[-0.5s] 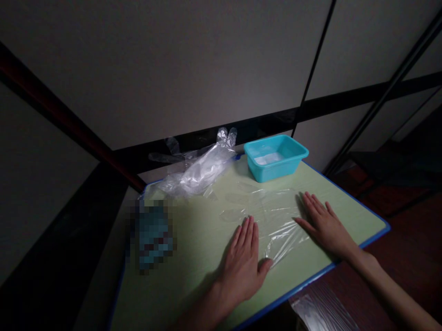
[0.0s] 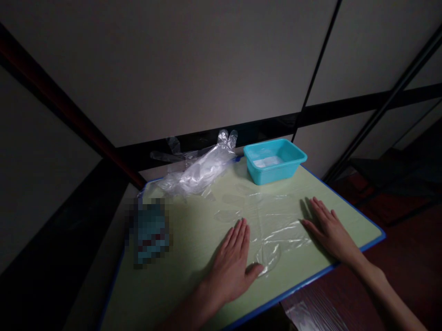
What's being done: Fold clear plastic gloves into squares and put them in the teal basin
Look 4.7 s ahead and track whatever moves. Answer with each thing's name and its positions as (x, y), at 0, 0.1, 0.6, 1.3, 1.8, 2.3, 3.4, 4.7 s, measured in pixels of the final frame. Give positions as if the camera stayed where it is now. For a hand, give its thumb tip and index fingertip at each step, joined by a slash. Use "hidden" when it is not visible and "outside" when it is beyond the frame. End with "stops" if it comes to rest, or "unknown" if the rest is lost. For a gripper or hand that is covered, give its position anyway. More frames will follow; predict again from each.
clear plastic glove: (268, 225) (267, 228) (256, 234) (253, 236) (259, 239) (255, 262) (253, 227) (247, 236)
left hand: (261, 266)/(251, 228) (257, 270)/(249, 230) (256, 301)/(266, 264) (273, 302)/(267, 261) (263, 278)/(261, 240) (215, 264)/(219, 239) (208, 212)/(208, 203) (226, 241)/(215, 214)
right hand: (304, 221)/(308, 200) (301, 223)/(304, 200) (292, 269)/(283, 263) (290, 246)/(279, 242) (289, 236)/(282, 235) (296, 234)/(283, 229) (274, 195)/(272, 191) (223, 230)/(221, 208)

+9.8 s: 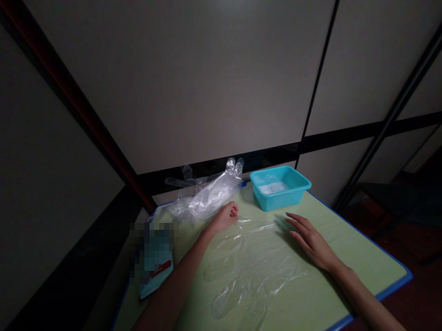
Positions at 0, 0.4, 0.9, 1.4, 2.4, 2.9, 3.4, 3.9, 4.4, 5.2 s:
left hand: (240, 215)/(240, 212) (238, 236)/(244, 232) (252, 262)/(255, 260) (253, 258)/(254, 237) (247, 274)/(251, 245) (249, 272)/(252, 244) (245, 284)/(256, 258) (245, 310)/(253, 284) (243, 314)/(248, 281) (241, 277)/(251, 266)
right hand: (291, 234)/(283, 221) (290, 235)/(283, 222) (290, 235)/(283, 225) (265, 261)/(256, 231) (266, 269)/(256, 233) (286, 253)/(278, 224) (286, 253)/(278, 225) (269, 329)/outside (263, 309)/(258, 311) (270, 273)/(264, 275)

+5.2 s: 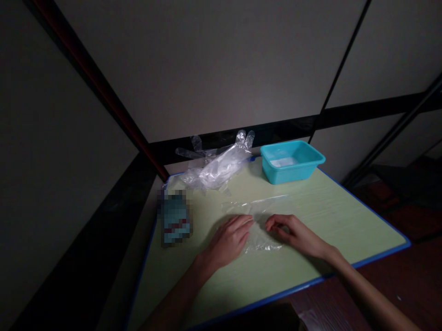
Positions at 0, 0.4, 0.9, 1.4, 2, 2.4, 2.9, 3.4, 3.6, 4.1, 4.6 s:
clear plastic glove: (262, 222) (261, 220) (261, 225) (259, 225) (258, 224) (258, 224) (258, 225) (260, 225) (263, 227) (251, 237) (252, 240)
left hand: (247, 234)/(257, 226) (243, 240)/(253, 243) (241, 239)/(249, 243) (241, 239)/(248, 242) (244, 241)/(251, 244) (241, 241)/(251, 244) (236, 234)/(248, 237) (233, 233)/(246, 229) (233, 229)/(244, 217) (240, 232)/(247, 223) (240, 233)/(248, 224)
right hand: (274, 232)/(268, 233) (260, 239)/(256, 245) (280, 248)/(279, 258) (288, 240)/(277, 245) (273, 236)/(264, 244) (272, 244)/(269, 253) (282, 245)/(271, 253) (302, 247)/(286, 238) (297, 263)/(279, 253) (266, 252)/(254, 246) (263, 229)/(246, 225)

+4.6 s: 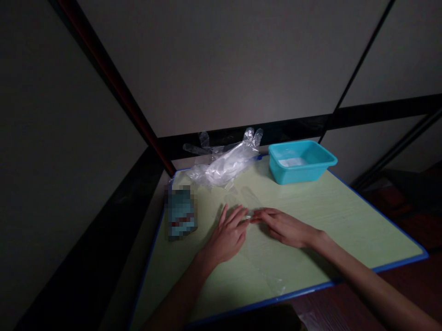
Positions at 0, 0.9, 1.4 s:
left hand: (245, 232)/(253, 223) (238, 222)/(245, 206) (242, 217)/(249, 202)
right hand: (269, 229)/(252, 224) (300, 263)/(278, 253) (299, 286)/(278, 276)

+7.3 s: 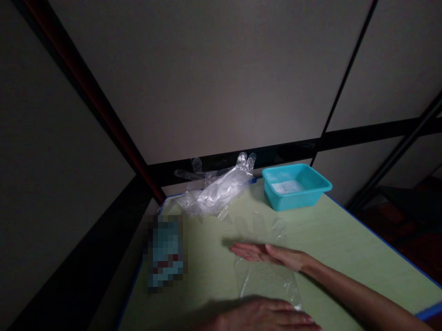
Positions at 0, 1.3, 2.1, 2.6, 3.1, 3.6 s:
clear plastic glove: (265, 268) (267, 275) (268, 284) stops
left hand: outside (239, 229)/(261, 254) (237, 225)/(260, 251) (239, 224)/(261, 250) stops
right hand: (266, 245)/(237, 245) (282, 261)/(256, 240) (303, 313)/(300, 313) outside outside outside

